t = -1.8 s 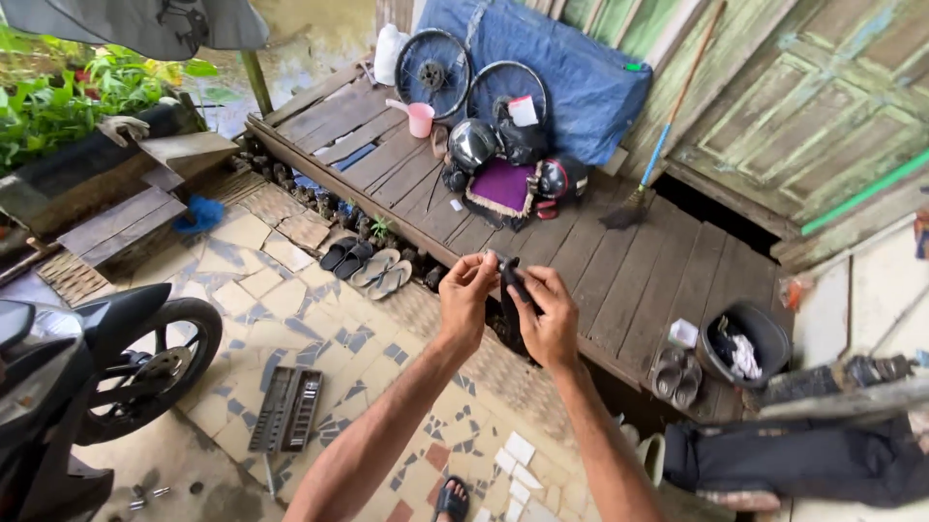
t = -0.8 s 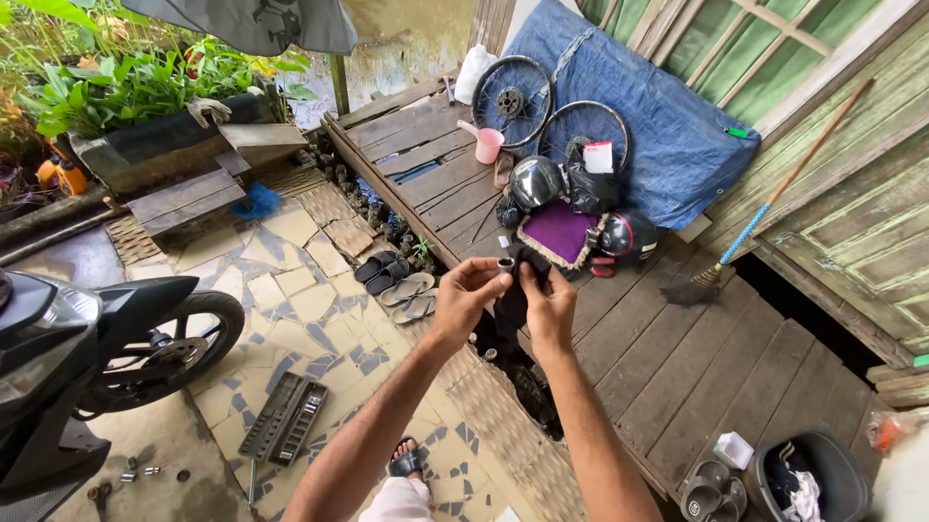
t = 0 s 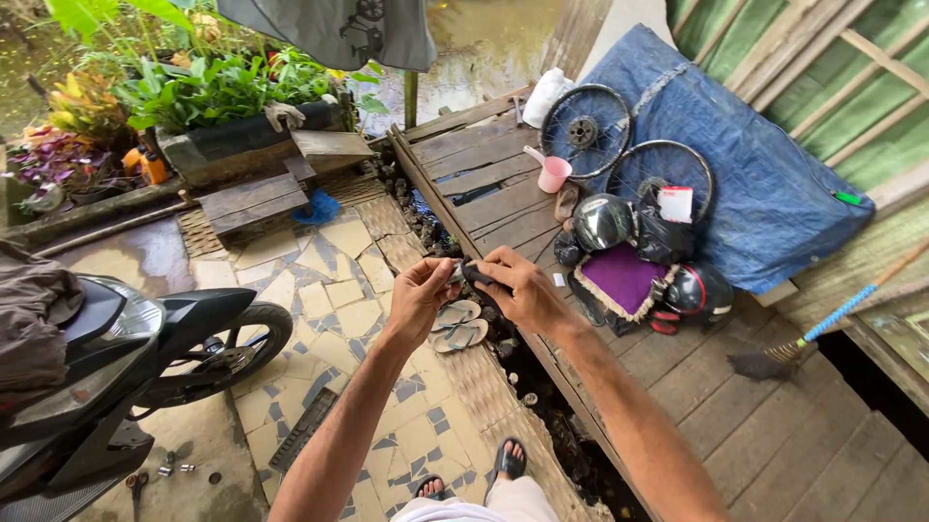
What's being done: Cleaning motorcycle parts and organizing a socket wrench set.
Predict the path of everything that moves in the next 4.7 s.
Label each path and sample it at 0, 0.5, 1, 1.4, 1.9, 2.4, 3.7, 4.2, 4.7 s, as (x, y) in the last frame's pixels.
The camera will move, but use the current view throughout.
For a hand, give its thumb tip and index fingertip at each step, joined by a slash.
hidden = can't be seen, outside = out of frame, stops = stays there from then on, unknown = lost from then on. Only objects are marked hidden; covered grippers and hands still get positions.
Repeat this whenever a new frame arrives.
black cloth: (478, 274) (448, 239) (443, 194) (381, 181) (336, 257) (313, 336) (293, 371) (317, 429) (330, 440)
short chrome socket: (459, 271) (427, 219) (417, 140) (353, 165) (304, 267) (300, 354) (272, 432) (300, 461) (317, 455)
left hand: (448, 262)/(452, 265) (418, 212)/(416, 211) (412, 139)/(404, 128) (339, 168)/(327, 167) (319, 264)/(281, 268) (314, 347)/(301, 359) (277, 429)/(270, 437) (302, 458)/(296, 458) (319, 454)/(311, 453)
right hand: (477, 279)/(470, 266) (450, 234)/(428, 219) (433, 179)/(421, 181) (378, 176)/(358, 165) (306, 257)/(299, 257) (270, 342)/(279, 340) (273, 379)/(251, 381) (313, 431)/(295, 449) (329, 453)/(313, 453)

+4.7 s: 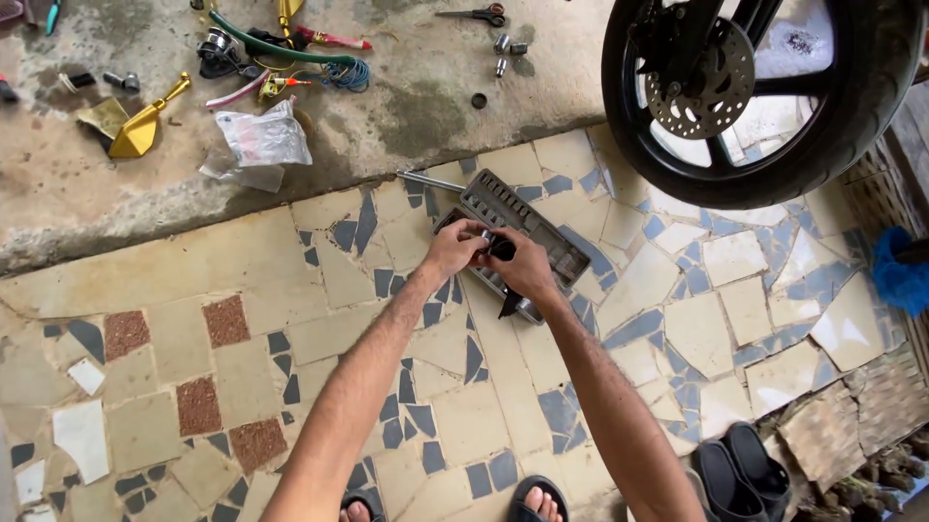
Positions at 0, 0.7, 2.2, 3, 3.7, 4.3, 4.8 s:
black cloth: (505, 261) (480, 248) (521, 275) (519, 212) (482, 200) (476, 206) (499, 215)
short chrome socket: (485, 236) (453, 232) hidden (465, 239) stops
left hand: (485, 242)/(487, 229) (444, 237)/(454, 212) (464, 249)/(475, 233) (502, 203)/(503, 207) (440, 163)/(427, 185) (449, 184)/(448, 180) (493, 209)/(496, 206)
right hand: (483, 258)/(489, 231) (465, 247)/(474, 230) (504, 273)/(525, 236) (535, 202)/(529, 190) (523, 175)/(515, 171) (501, 196)/(505, 147) (510, 190)/(515, 148)

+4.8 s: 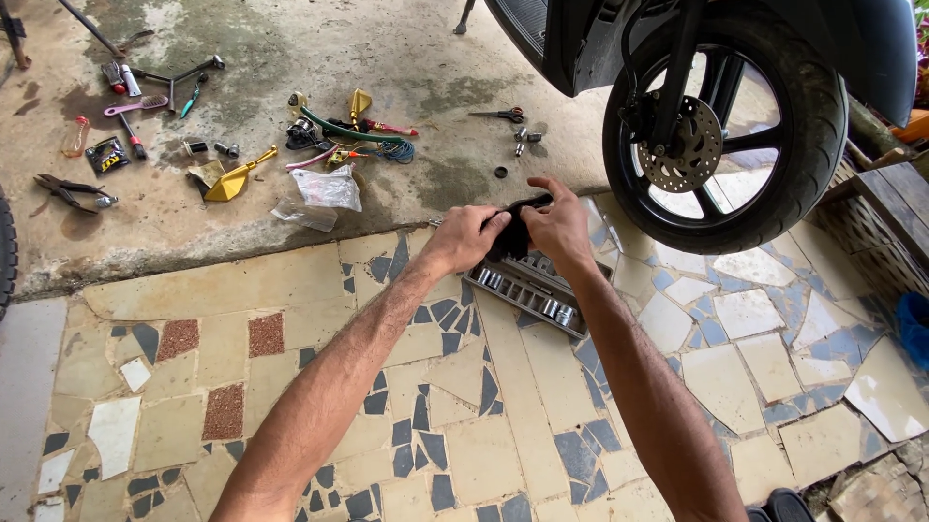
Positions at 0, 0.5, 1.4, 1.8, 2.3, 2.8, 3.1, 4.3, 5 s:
black cloth: (515, 229) (504, 226) (514, 231) (530, 231) (528, 229) (511, 215) (517, 217) (524, 206) (530, 217)
left hand: (510, 217)/(513, 222) (512, 229)/(512, 213) (495, 228)/(510, 209) (525, 217)/(520, 220) (504, 216)/(494, 214) (490, 187)/(510, 204) (523, 210)/(514, 198) (536, 238)/(531, 175) (535, 207)/(524, 203)
right hand: (524, 209)/(528, 179) (527, 220)/(533, 184) (544, 214)/(539, 205) (549, 212)/(548, 219) (543, 215)/(556, 215) (525, 235)/(515, 230) (518, 242)/(513, 241) (520, 245)/(539, 182) (542, 203)/(544, 200)

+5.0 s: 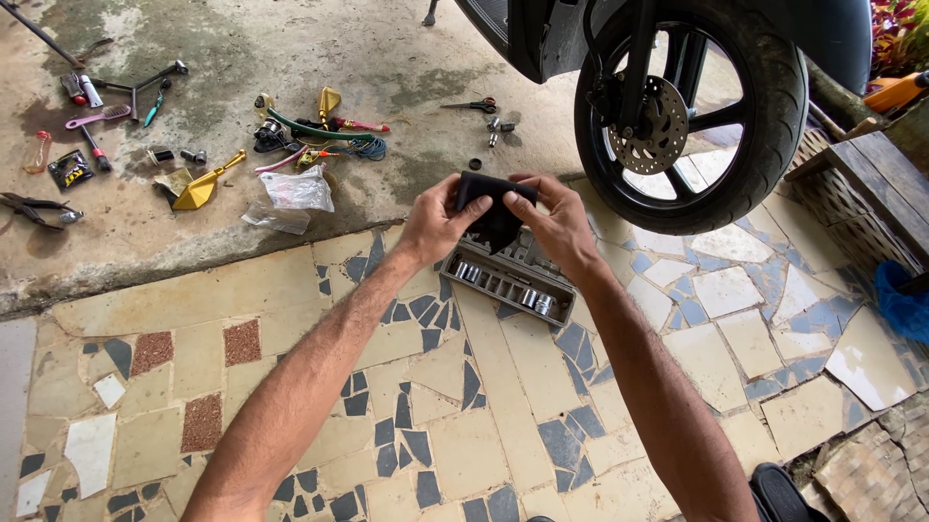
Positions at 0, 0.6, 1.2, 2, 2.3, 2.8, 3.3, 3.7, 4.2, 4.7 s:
black cloth: (492, 209) (489, 203) (436, 183) (485, 211) (443, 171) (284, 112) (248, 136) (224, 149) (226, 149) (256, 79)
dark steel socket: (189, 155) (189, 155) (189, 155) (189, 155) (189, 155) hidden hidden hidden hidden (213, 63)
left hand: (495, 198)/(485, 195) (482, 185)/(478, 191) (432, 172)/(433, 177) (388, 204)/(382, 195) (360, 161)/(356, 155) (207, 104)/(212, 105) (220, 161)/(225, 155) (204, 165)/(211, 161) (214, 165)/(216, 166) (245, 79)/(238, 62)
right hand: (502, 194)/(506, 190) (503, 187)/(524, 171) (418, 218)/(423, 177) (486, 203)/(482, 197) (438, 163)/(444, 161) (272, 101)/(285, 102) (235, 129)/(246, 128) (213, 145)/(221, 143) (214, 147)/(222, 146) (248, 62)/(257, 85)

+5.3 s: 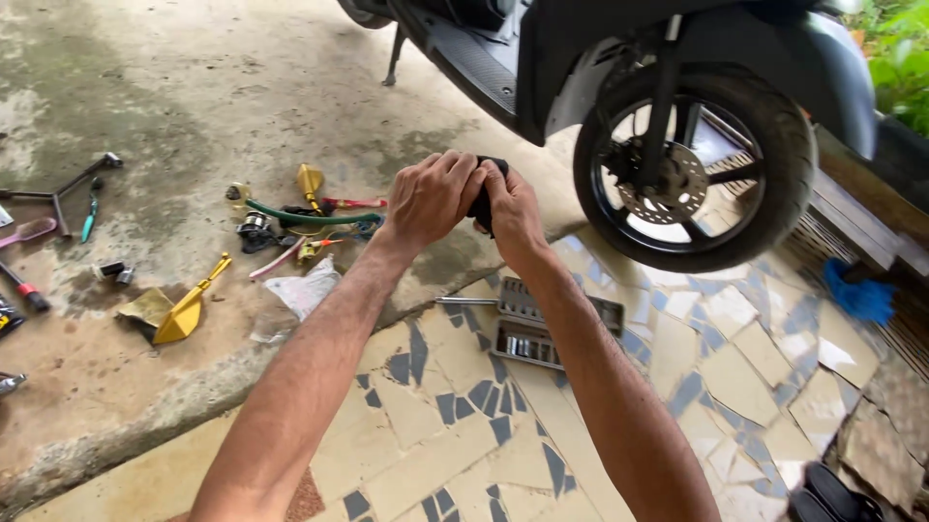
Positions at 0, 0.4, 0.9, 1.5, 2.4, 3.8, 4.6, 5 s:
black cloth: (486, 191) (609, 204) (656, 219) (626, 242) (622, 234) (653, 258) (620, 245) (599, 246)
dark steel socket: (347, 194) (456, 202) (641, 217) (597, 229) (597, 226) (656, 250) (613, 240) (593, 237)
left hand: (483, 171)/(468, 172) (588, 177)/(577, 208) (620, 193)/(611, 237) (587, 205)/(569, 254) (594, 208)/(595, 201) (651, 251)/(651, 238) (623, 242)/(599, 233) (590, 244)/(588, 226)
right hand: (489, 160)/(476, 177) (604, 191)/(604, 194) (672, 192)/(651, 199) (604, 230)/(609, 226) (620, 222)/(615, 223) (655, 225)/(646, 239) (617, 213)/(609, 225) (602, 218)/(590, 227)

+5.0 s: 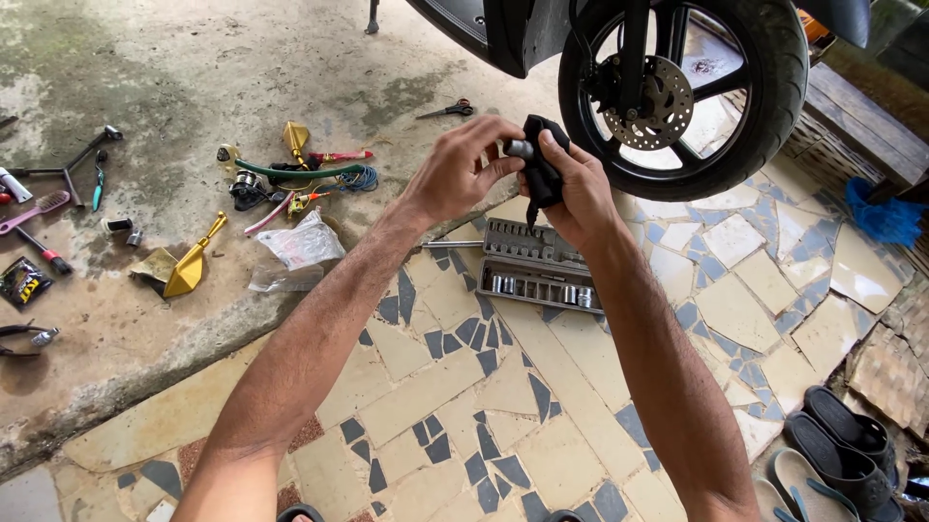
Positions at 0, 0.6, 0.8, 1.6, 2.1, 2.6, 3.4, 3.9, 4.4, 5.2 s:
black cloth: (543, 164) (540, 161) (527, 157) (486, 200) (487, 214) (553, 231) (535, 185) (528, 224) (505, 215) (519, 238)
dark steel socket: (518, 148) (509, 147) (500, 139) (441, 161) (470, 199) (518, 189) (502, 163) (493, 190) (481, 191) (493, 193)
left hand: (526, 160)/(524, 141) (502, 132)/(508, 154) (488, 122)/(501, 148) (441, 167)/(444, 158) (470, 174)/(465, 206) (519, 186)/(522, 180) (488, 146)/(499, 162) (489, 177)/(492, 177) (482, 171)/(479, 187) (495, 177)/(493, 187)
right hand: (542, 133)/(534, 145) (524, 146)/(540, 129) (515, 145)/(523, 130) (471, 183)/(461, 176) (496, 222)/(485, 215) (543, 212)/(537, 197) (515, 185)/(518, 170) (511, 219)/(505, 187) (511, 229)/(499, 203) (512, 236)/(504, 203)

